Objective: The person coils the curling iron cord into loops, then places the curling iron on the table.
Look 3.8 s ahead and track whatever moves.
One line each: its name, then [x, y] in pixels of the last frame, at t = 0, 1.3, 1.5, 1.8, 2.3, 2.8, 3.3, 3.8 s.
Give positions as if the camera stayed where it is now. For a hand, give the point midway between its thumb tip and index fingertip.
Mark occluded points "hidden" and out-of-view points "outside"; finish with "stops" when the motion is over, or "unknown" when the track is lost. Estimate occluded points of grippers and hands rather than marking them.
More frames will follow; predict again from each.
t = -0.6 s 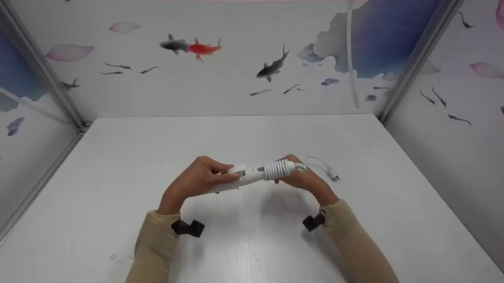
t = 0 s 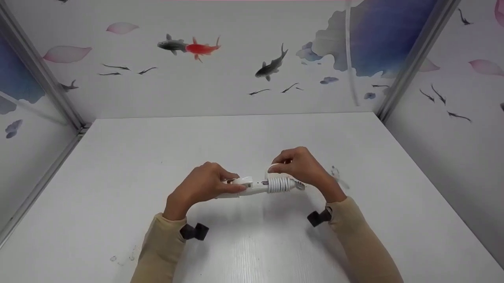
white curling iron with cord: [254, 188] [242, 156] [241, 155] [246, 160] [241, 159] [251, 167] [260, 189] [254, 181]
left hand: [247, 186] [239, 159] [237, 156] [243, 158] [238, 157] [247, 167] [255, 186] [252, 180]
right hand: [273, 171] [271, 165] [271, 170] [275, 183] [283, 180] [278, 177] [279, 166] [273, 166]

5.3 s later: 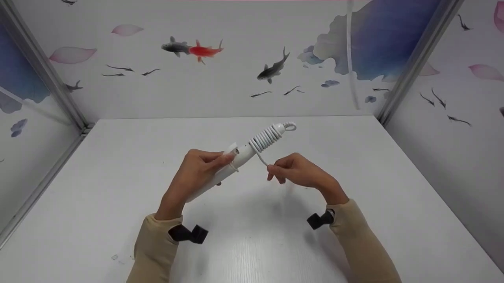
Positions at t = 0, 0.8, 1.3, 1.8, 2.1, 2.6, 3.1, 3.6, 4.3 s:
white curling iron with cord: [241, 157] [259, 194] [253, 185] [247, 171] [241, 160] [243, 162] [250, 170] [247, 186] [252, 201]
left hand: [238, 158] [256, 192] [253, 183] [245, 170] [241, 162] [242, 160] [251, 167] [245, 184] [251, 202]
right hand: [273, 176] [279, 174] [269, 173] [267, 166] [265, 165] [266, 171] [267, 173] [269, 182] [268, 184]

